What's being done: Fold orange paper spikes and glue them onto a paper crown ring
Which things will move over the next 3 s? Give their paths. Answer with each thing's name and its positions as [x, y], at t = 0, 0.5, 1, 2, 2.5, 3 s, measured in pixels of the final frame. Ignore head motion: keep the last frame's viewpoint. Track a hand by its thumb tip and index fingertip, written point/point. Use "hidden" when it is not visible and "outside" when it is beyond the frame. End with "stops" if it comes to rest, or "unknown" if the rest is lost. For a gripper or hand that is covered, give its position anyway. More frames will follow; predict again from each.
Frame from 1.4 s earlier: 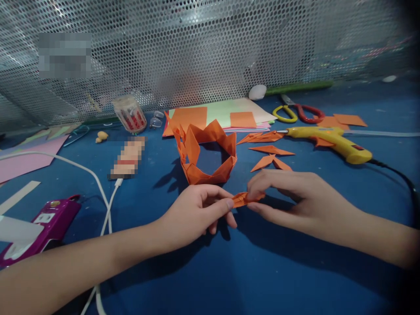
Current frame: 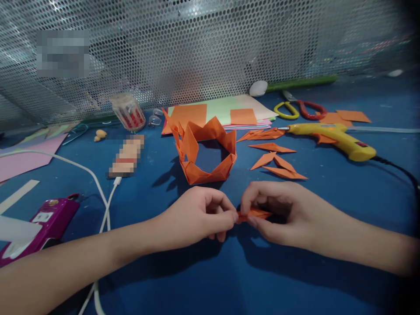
folded orange paper spike: [252, 215] [251, 215] [253, 210] [252, 209] [246, 209] [244, 209]
left hand: [239, 222]/[234, 225] [237, 222]/[231, 228] [244, 219]/[241, 226] [244, 218]/[234, 227] [247, 217]/[234, 226] [243, 214]/[232, 224]
right hand: [242, 226]/[247, 223] [236, 218]/[240, 219] [239, 214]/[247, 221] [235, 220]/[249, 225] [233, 217]/[242, 222] [235, 212]/[241, 223]

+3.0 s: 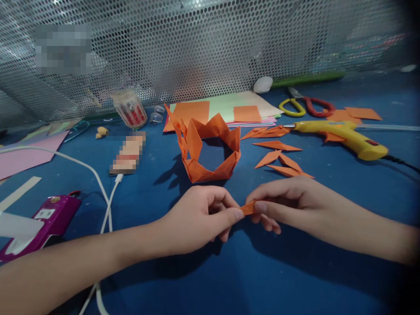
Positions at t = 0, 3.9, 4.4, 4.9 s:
yellow hot glue gun: [344, 134] hidden [304, 164] [303, 168]
folded orange paper spike: [249, 208] [226, 192] stops
left hand: [248, 214]/[237, 224] [234, 186]/[218, 199] stops

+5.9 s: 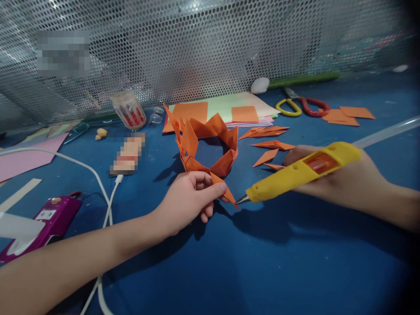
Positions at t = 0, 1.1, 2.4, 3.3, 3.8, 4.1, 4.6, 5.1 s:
yellow hot glue gun: [307, 170] [314, 176] [302, 174] [307, 177] [309, 178] [312, 174] [316, 180] [323, 184]
left hand: [229, 184]/[218, 196] [229, 185]/[218, 197] [235, 189]/[227, 199] [234, 188]/[224, 199] stops
right hand: [275, 179]/[268, 168] [282, 183]/[286, 176] [276, 183]/[279, 176] [277, 181]/[275, 177] [280, 181]/[280, 179] [282, 180]/[283, 176] [284, 184]/[286, 179] [278, 176]/[288, 179]

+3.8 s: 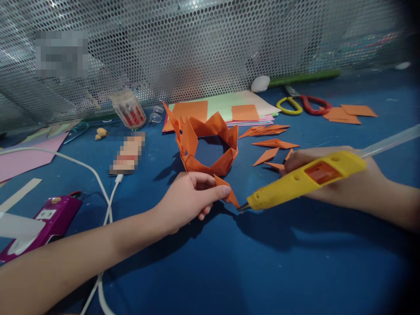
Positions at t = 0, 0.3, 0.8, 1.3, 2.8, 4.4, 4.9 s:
yellow hot glue gun: [310, 177] [313, 173] [317, 179] [324, 183] [319, 175] [343, 123] [362, 127]
folded orange paper spike: [227, 192] [228, 193] [227, 193] [227, 193] [230, 195] [206, 147] [208, 157]
left hand: [234, 187]/[224, 198] [235, 187]/[223, 198] [233, 187]/[221, 199] [233, 187]/[222, 199] [237, 190]/[226, 201] [204, 147]/[211, 146] [205, 154]/[210, 158]
right hand: [281, 180]/[280, 179] [282, 179]/[284, 175] [285, 183]/[287, 178] [279, 175]/[288, 178] [282, 180]/[294, 173] [323, 118]/[355, 110] [271, 153]/[271, 157]

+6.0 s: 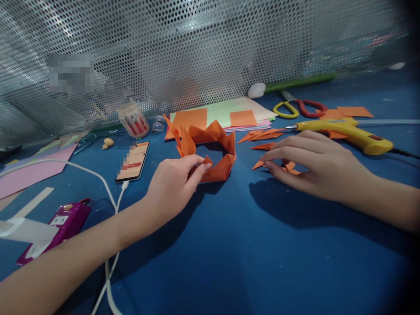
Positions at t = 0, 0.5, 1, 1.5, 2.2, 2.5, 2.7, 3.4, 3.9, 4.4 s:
folded orange paper spike: [207, 163] [206, 164] [204, 167] [204, 168] [205, 170] [205, 170] [205, 170] [206, 168] [188, 165] [188, 165]
folded orange paper spike: [253, 136] [253, 136] [253, 136] [253, 136] [253, 136] [253, 136] [253, 136] [253, 134] [259, 134] [263, 149]
left hand: [204, 164]/[205, 178] [203, 168]/[204, 174] [198, 180]/[198, 179] [197, 180]/[198, 183] [198, 181]/[202, 177] [199, 181]/[201, 180] [200, 181]/[201, 180] [200, 183]/[201, 174] [216, 195]/[233, 172] [217, 192]/[214, 153]
right hand: [267, 162]/[264, 166] [266, 161]/[263, 166] [266, 162]/[264, 166] [267, 162]/[264, 168] [277, 145]/[263, 145] [273, 144]/[258, 140] [265, 145]/[257, 140] [267, 145]/[256, 138] [271, 142]/[264, 146] [277, 146]/[275, 155]

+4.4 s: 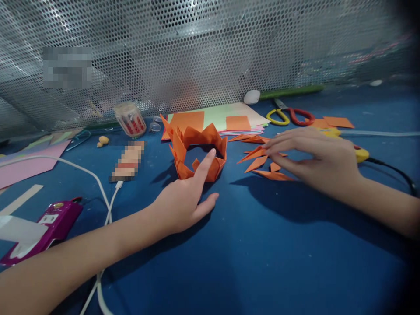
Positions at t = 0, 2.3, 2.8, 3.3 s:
yellow hot glue gun: [335, 135] [296, 122] [296, 149] [286, 168]
orange paper crown ring: [199, 153] [207, 156] stops
folded orange paper spike: [255, 154] [230, 190] [226, 189] [224, 193]
left hand: [211, 194]/[209, 155] [223, 202]/[219, 213] [219, 203]/[217, 206] [221, 207]/[216, 210]
right hand: [268, 152]/[266, 160] [275, 146]/[285, 141] [265, 163]/[287, 168] [267, 176]/[274, 169]

